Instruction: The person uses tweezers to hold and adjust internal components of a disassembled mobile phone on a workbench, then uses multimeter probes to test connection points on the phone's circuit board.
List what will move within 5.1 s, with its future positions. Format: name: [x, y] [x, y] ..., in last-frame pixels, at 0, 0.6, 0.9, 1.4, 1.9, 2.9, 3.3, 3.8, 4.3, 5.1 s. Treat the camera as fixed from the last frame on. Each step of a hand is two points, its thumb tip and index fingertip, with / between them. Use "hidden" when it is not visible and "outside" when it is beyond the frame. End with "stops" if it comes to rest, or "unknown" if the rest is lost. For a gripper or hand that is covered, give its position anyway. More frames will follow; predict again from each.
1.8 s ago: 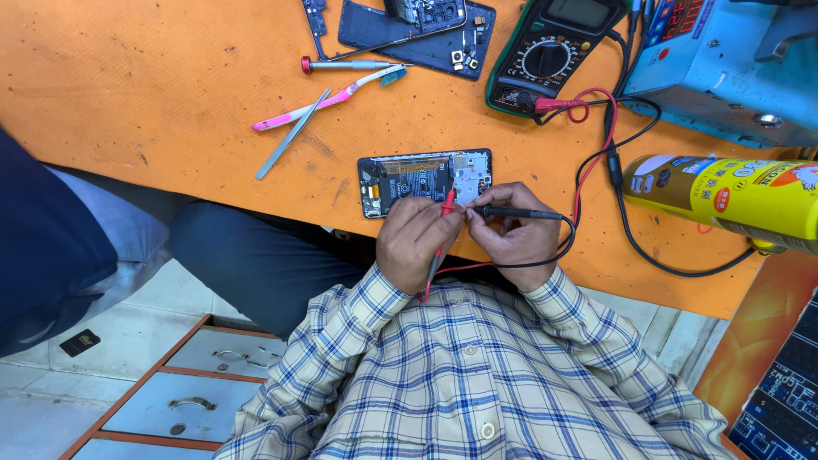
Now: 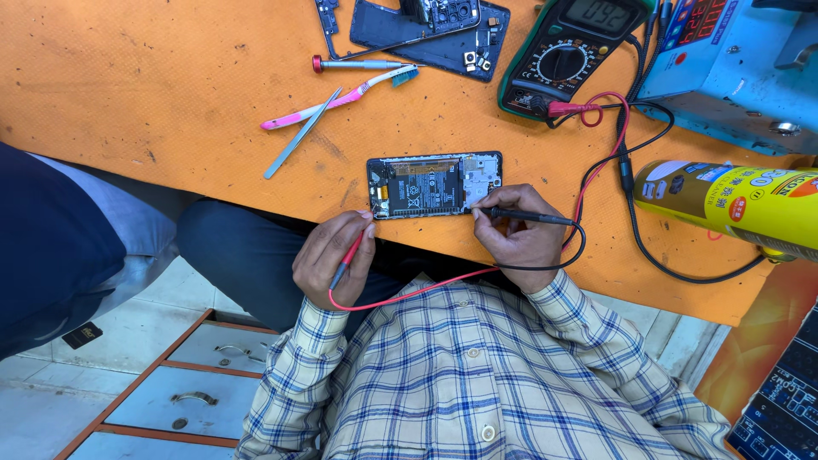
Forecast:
red multimeter probe: [350, 254] [349, 262] [349, 260] [352, 260] [353, 262] [346, 234] stops
left hand: [372, 224]/[365, 216] [369, 230]/[360, 227] [369, 228]/[361, 226] [371, 228]/[363, 225] [371, 231]/[361, 228] [364, 202]/[356, 198] stops

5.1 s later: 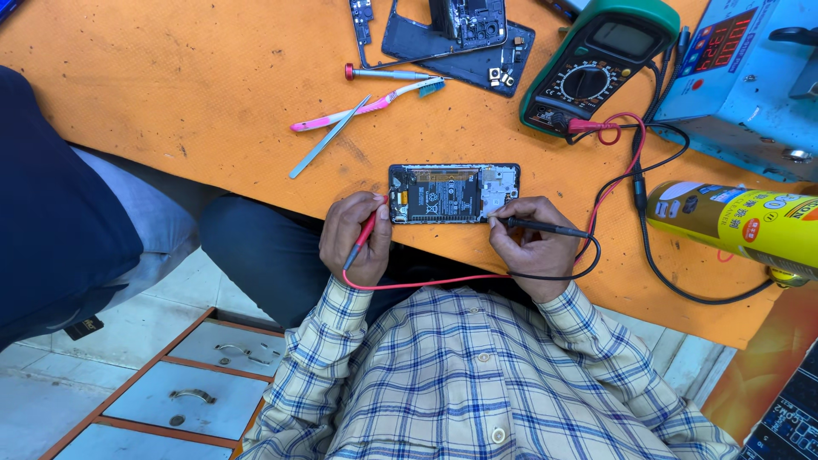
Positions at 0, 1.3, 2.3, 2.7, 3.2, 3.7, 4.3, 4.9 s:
red multimeter probe: [364, 234] [372, 251] [376, 250] stops
left hand: [385, 204]/[375, 201] [392, 217]/[384, 215] [397, 220]/[388, 222] [398, 220]/[388, 222] [392, 217]/[382, 218] stops

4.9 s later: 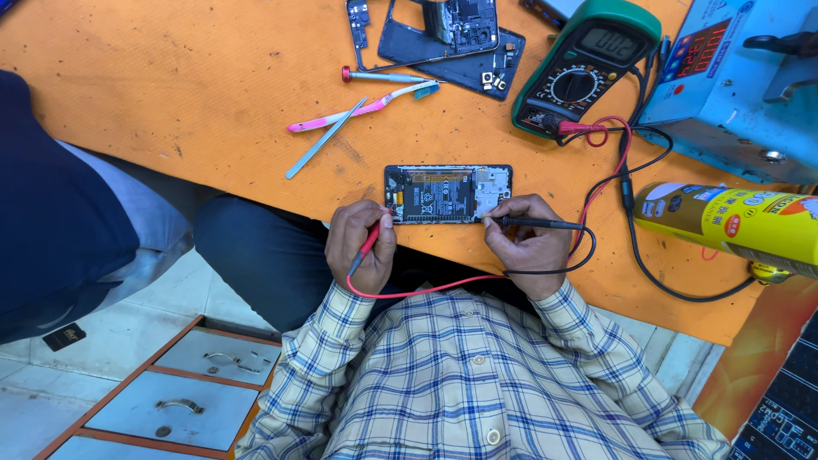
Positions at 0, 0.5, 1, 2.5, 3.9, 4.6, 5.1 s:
red multimeter probe: [367, 244] [356, 245] [347, 241] [361, 246] [355, 243] stops
left hand: [389, 214]/[379, 214] [386, 230]/[382, 223] [377, 220]/[369, 220] [386, 219]/[375, 223] [381, 216]/[373, 221] [375, 214]/[367, 218] [376, 212]/[367, 214]

